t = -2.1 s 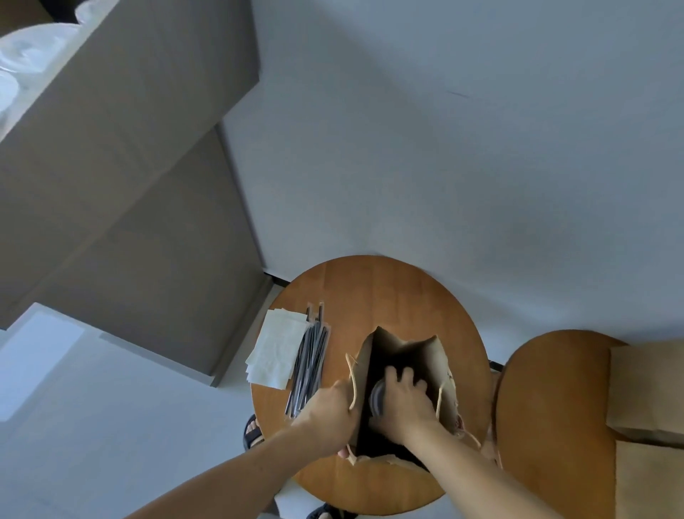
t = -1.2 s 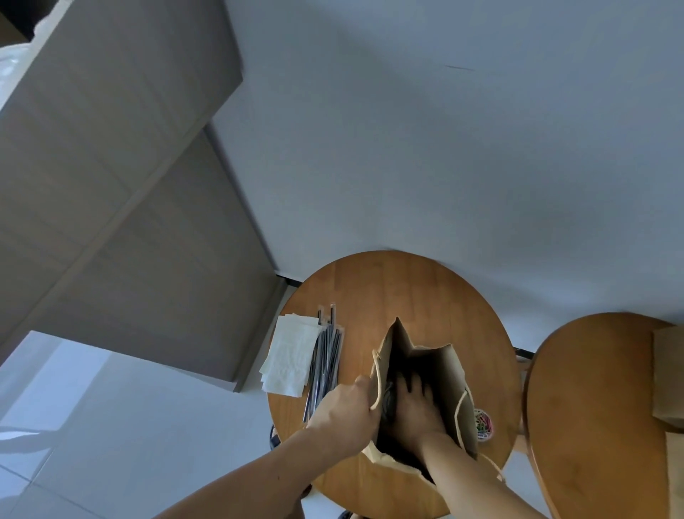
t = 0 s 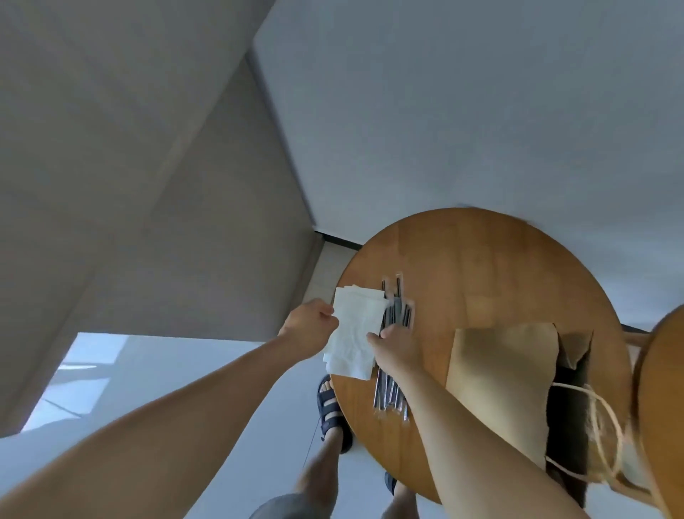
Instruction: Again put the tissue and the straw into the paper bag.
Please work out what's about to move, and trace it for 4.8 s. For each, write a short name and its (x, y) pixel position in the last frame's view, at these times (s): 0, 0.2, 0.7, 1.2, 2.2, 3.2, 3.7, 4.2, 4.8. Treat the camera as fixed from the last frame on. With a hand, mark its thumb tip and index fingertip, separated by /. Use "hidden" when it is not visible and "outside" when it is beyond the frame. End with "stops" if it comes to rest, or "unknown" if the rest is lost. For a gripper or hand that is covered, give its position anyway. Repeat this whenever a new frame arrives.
brown paper bag: (518, 401) (518, 401) (518, 401) (518, 401) (518, 401) (518, 401) (518, 401) (518, 401) (530, 449)
white tissue: (356, 331) (355, 331) (354, 332) (354, 331) (356, 335) (449, 276) outside outside (551, 358)
wrapped black straw: hidden hidden hidden hidden (405, 352) (455, 292) outside outside (555, 354)
left hand: (329, 315)/(332, 309) (328, 319)/(333, 313) (328, 329)/(331, 322) (329, 336)/(331, 328) (351, 328)/(350, 331) (462, 277)/(459, 276) outside (545, 478)/(496, 399) (490, 406)/(486, 436)
right hand: (372, 334)/(386, 347) (365, 336)/(379, 349) (375, 339)/(378, 351) (370, 334)/(373, 345) (400, 364)/(402, 363) (444, 309)/(465, 307) (658, 362)/outside (675, 280)/(678, 277) (564, 378)/(560, 360)

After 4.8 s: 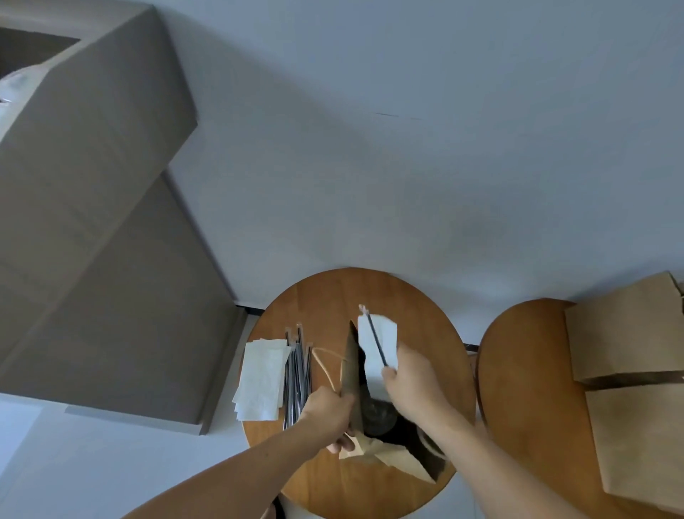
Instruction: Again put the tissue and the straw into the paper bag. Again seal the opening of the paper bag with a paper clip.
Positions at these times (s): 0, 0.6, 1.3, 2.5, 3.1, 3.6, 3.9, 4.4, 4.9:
brown paper bag: (385, 428) (388, 400) (375, 404) (388, 392) (392, 379) (399, 370) stops
white tissue: (377, 351) (367, 406) (380, 399) hidden hidden hidden hidden hidden hidden
wrapped black straw: (379, 348) (373, 405) (375, 402) hidden hidden hidden hidden hidden hidden
left hand: (345, 394)/(347, 420) (344, 407)/(345, 418) (366, 412)/(364, 392) (375, 363)/(374, 373) (376, 357)/(376, 369) (381, 350)/(390, 356) (378, 352)/(385, 357) stops
right hand: (384, 362)/(384, 351) (377, 401)/(376, 398) (404, 321)/(408, 307) (421, 360)/(420, 365) (421, 352)/(424, 355) (449, 402)/(442, 406) (444, 407)/(444, 412) (446, 412)/(446, 411) (442, 407)/(444, 409)

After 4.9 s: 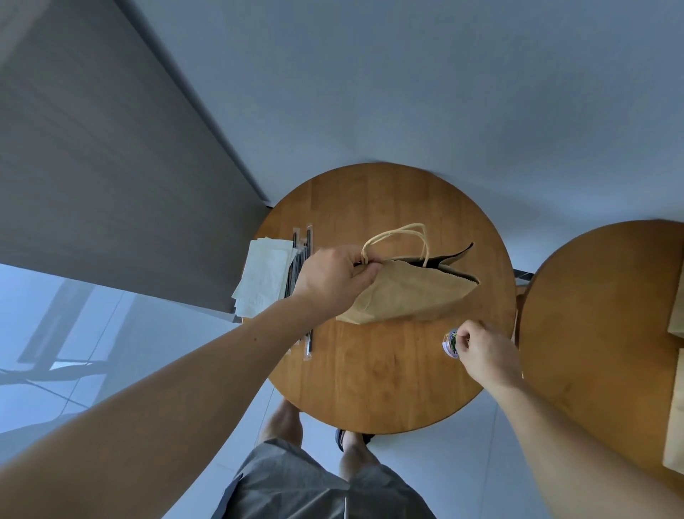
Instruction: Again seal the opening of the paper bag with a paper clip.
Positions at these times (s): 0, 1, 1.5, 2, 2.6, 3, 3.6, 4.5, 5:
brown paper bag: (407, 289) (386, 293) (387, 294) (390, 293) (392, 289) (394, 287) (393, 290) (400, 292) (361, 289)
yellow paper clip: hidden hidden hidden hidden hidden hidden hidden (397, 268) (356, 243)
left hand: (376, 263)/(381, 266) (376, 262)/(382, 267) (377, 259)/(379, 266) (381, 255)/(387, 260) (381, 254)/(387, 257) (383, 249)/(388, 258) (379, 251)/(378, 263) (333, 295)/(334, 276) (279, 273)/(285, 278)
right hand: (462, 337)/(464, 339) (394, 253)/(381, 242) (385, 249)/(379, 243) (387, 252)/(389, 248) (392, 241)/(387, 236) (393, 242)/(386, 236) (387, 252)/(396, 255) (455, 286)/(460, 242) (438, 246)/(439, 247)

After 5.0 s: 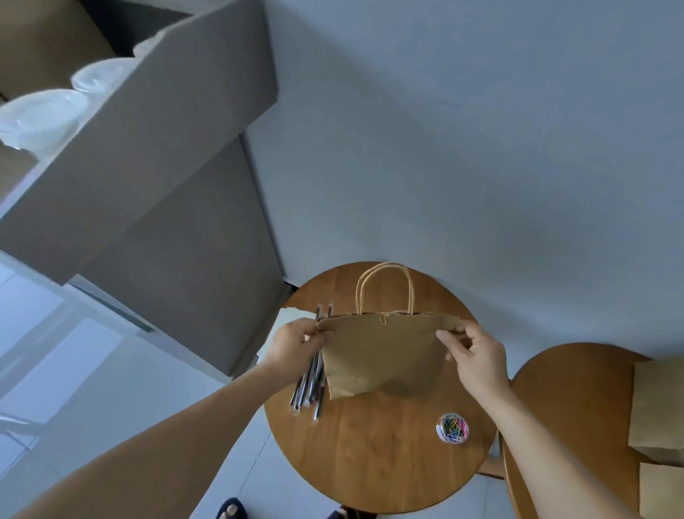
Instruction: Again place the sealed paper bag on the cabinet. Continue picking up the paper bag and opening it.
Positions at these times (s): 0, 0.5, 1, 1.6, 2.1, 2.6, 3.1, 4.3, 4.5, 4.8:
brown paper bag: (385, 353) (184, 311) outside outside outside outside outside outside hidden hidden
yellow paper clip: (384, 319) (184, 225) outside outside outside outside outside hidden hidden hidden
left hand: (324, 332)/(329, 336) (70, 285)/(89, 291) unknown
right hand: (443, 329)/(443, 331) (285, 235)/(291, 238) outside outside outside outside outside (377, 284)/(441, 258) (508, 397)/(564, 372) (635, 474)/(681, 465)

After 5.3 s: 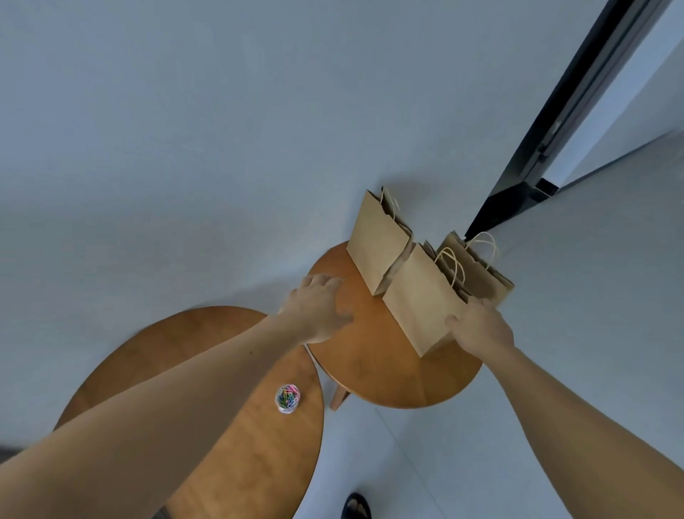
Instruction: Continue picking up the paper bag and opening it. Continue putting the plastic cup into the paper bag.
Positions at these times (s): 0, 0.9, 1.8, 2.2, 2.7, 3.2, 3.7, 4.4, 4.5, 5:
brown paper bag: (427, 300) (399, 320) (113, 454) (127, 431) (129, 408) (130, 424) (55, 470) stops
left hand: (352, 310)/(341, 274) (344, 308)/(329, 284) (159, 460)/(138, 440) (177, 427)/(152, 423) (171, 415)/(157, 429) (138, 450)/(133, 445) (130, 458)/(101, 415) outside unknown
right hand: (453, 315)/(467, 311) (393, 292)/(402, 296) (162, 462)/(197, 433) (179, 434)/(191, 425) (185, 405)/(197, 405) (214, 397)/(224, 392) (202, 418)/(202, 372) outside outside unknown

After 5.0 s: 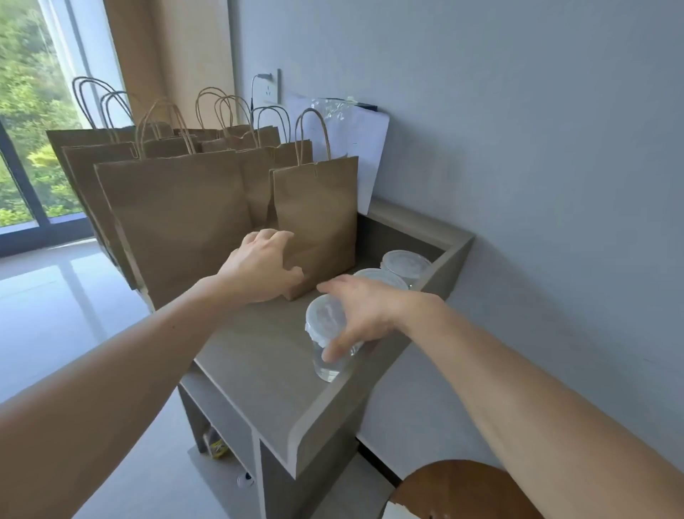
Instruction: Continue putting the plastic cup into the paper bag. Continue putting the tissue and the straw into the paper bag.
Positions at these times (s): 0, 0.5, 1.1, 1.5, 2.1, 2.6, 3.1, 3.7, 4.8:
clear lidded plastic cup: (330, 334) (336, 297) (663, 426) outside outside outside outside hidden hidden
left hand: (300, 266)/(289, 228) (311, 245)/(305, 208) (561, 353)/(556, 298) outside/(588, 515) outside outside outside outside outside/(396, 515)
right hand: (324, 359)/(319, 284) (334, 313)/(335, 247) (658, 444)/(659, 350) outside outside outside outside outside outside

